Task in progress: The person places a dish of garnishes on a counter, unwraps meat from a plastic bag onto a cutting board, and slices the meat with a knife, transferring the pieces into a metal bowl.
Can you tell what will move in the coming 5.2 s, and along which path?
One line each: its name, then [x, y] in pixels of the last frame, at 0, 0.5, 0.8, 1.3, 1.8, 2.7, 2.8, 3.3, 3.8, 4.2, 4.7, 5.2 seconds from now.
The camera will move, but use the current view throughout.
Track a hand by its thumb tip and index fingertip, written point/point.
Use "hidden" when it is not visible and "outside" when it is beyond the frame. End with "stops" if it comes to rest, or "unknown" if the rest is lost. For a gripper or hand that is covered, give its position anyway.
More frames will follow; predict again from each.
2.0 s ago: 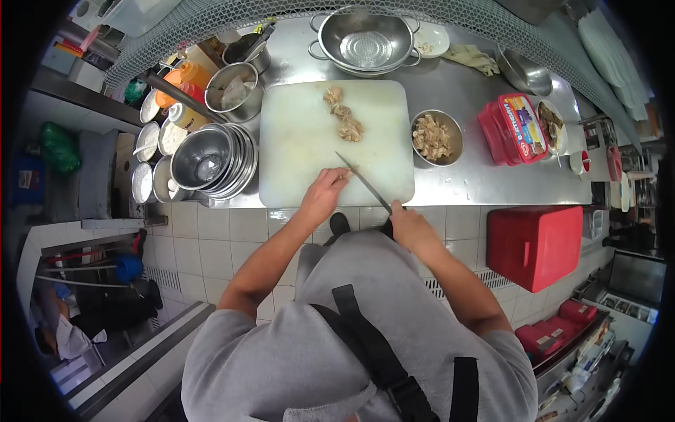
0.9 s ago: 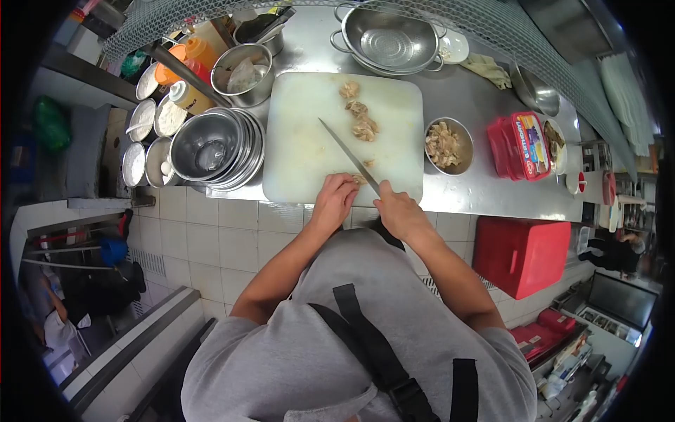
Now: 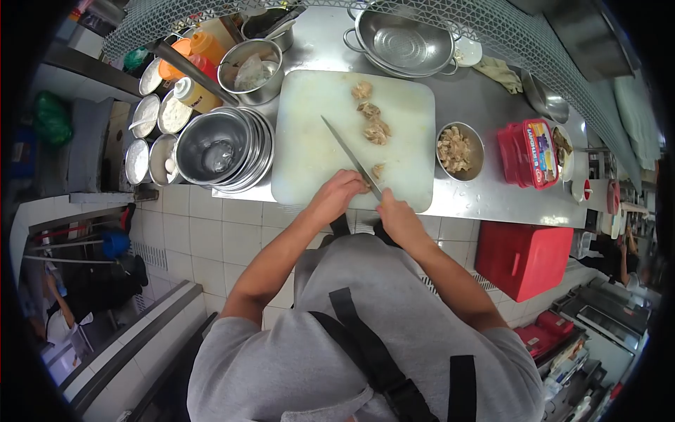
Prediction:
yellow-handled kitchen knife: [367, 179] [374, 183] [363, 172] [358, 175] [364, 181] [414, 208] [413, 204] [509, 209] [467, 209] [415, 192] [379, 180] [394, 195]
small cooked meat piece: [365, 183] [365, 184] [371, 177] [370, 175] [368, 177] [378, 168] [378, 166] [467, 150] hidden hidden hidden hidden
round tan meat chunk: [362, 91] [362, 91] [362, 91] [362, 91] [362, 91] [362, 91] [362, 91] [362, 91] [358, 83] [371, 176] stops
left hand: [356, 192]/[364, 189] [358, 192]/[360, 187] [357, 193]/[358, 188] [355, 189]/[358, 185] [349, 195]/[351, 189] [383, 176]/[374, 157] [383, 173]/[374, 158] [458, 139]/[452, 126] [360, 94]/[350, 81] [371, 185]/[369, 170] [363, 184]/[367, 176] [366, 190]/[370, 181]
right hand: [383, 207]/[391, 200] [386, 211]/[395, 203] [377, 201]/[383, 192] [371, 210]/[378, 200] [373, 212]/[382, 202] [430, 237]/[434, 231] [428, 234]/[432, 228] [518, 240]/[523, 229] [484, 235]/[485, 222] [431, 217]/[436, 207] [396, 209]/[403, 200] [408, 224]/[417, 214]

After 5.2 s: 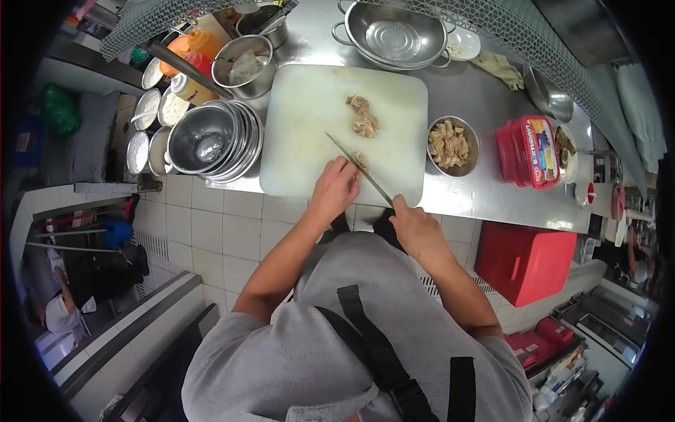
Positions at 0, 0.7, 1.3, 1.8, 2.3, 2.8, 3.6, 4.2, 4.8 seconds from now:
yellow-handled kitchen knife: [378, 188] [366, 176] [364, 187] [360, 187] [418, 213] [416, 211] [453, 193] [372, 184] [361, 178]
round tan meat chunk: [356, 166] [357, 159] [355, 173] [357, 172] [362, 161] [388, 160] hidden hidden hidden
dark brown meat chunk: [359, 104] [359, 104] [359, 104] [359, 104] [359, 104] [359, 104] [337, 115] [336, 160] [339, 158]
left hand: [351, 182]/[354, 173] [354, 170]/[354, 165] [346, 185]/[348, 181] [343, 190]/[345, 184] [357, 169]/[357, 146] [392, 168]/[390, 149] [336, 123]/[342, 106] [334, 164]/[335, 158] [338, 174]/[338, 165]
right hand: [391, 218]/[401, 208] [378, 207]/[385, 199] [380, 215]/[387, 207] [373, 215]/[382, 205] [420, 246]/[426, 236] [423, 244]/[431, 237] [468, 227]/[473, 214] [390, 214]/[398, 204] [374, 208]/[384, 198]

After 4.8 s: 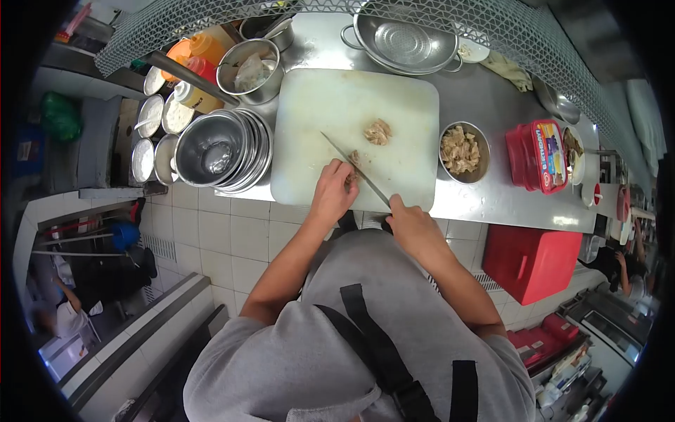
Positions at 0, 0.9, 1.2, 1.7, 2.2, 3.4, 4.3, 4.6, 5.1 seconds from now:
yellow-handled kitchen knife: [374, 188] [360, 177] [374, 184] [390, 183] [358, 174] [366, 198] [381, 207] [388, 188] [359, 171]
dark brown meat chunk: [351, 167] [354, 165] [357, 165] [356, 162] [357, 160] [361, 167] [379, 156] stops
large tan meat chunk: [378, 132] [378, 132] [378, 132] [378, 132] [378, 132] [378, 132] [371, 124] [344, 172] [345, 174]
left hand: [351, 183]/[351, 175] [346, 184]/[349, 177] [344, 183]/[345, 176] [347, 172]/[349, 167] [345, 182]/[347, 176] [349, 197]/[351, 191] [361, 136]/[375, 121] [338, 185]/[348, 171] [336, 185]/[346, 173]
right hand: [388, 218]/[398, 208] [374, 206]/[382, 197] [390, 217]/[399, 208] [395, 214]/[406, 204] [372, 206]/[378, 197] [381, 226]/[388, 218] [391, 235]/[397, 221] [397, 220]/[405, 207] [379, 203]/[377, 188]

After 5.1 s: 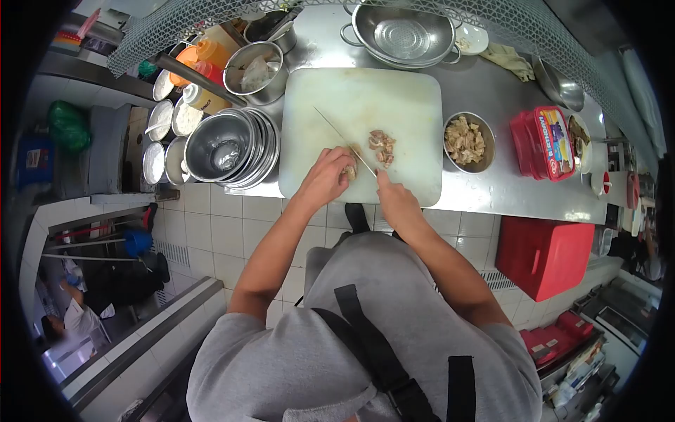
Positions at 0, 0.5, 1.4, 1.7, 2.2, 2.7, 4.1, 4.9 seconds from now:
yellow-handled kitchen knife: [365, 164] [377, 178] [390, 191] [378, 183] [357, 181] [361, 184] [355, 186] [349, 182]
large tan meat chunk: [350, 167] [358, 167] [360, 158] [343, 178] [346, 180] [350, 173] [355, 165] [352, 165]
left hand: [342, 178]/[352, 165] [356, 176]/[359, 165] [356, 168]/[359, 163] [334, 179]/[344, 167] [337, 181]/[341, 172] [340, 179]/[340, 172] [340, 188]/[339, 179] [333, 184]/[334, 179]
right hand: [385, 194]/[384, 181] [395, 207]/[398, 201] [408, 220]/[410, 212] [396, 218]/[403, 208] [372, 215]/[378, 205] [379, 215]/[384, 207] [377, 214]/[380, 203] [379, 207]/[377, 198]

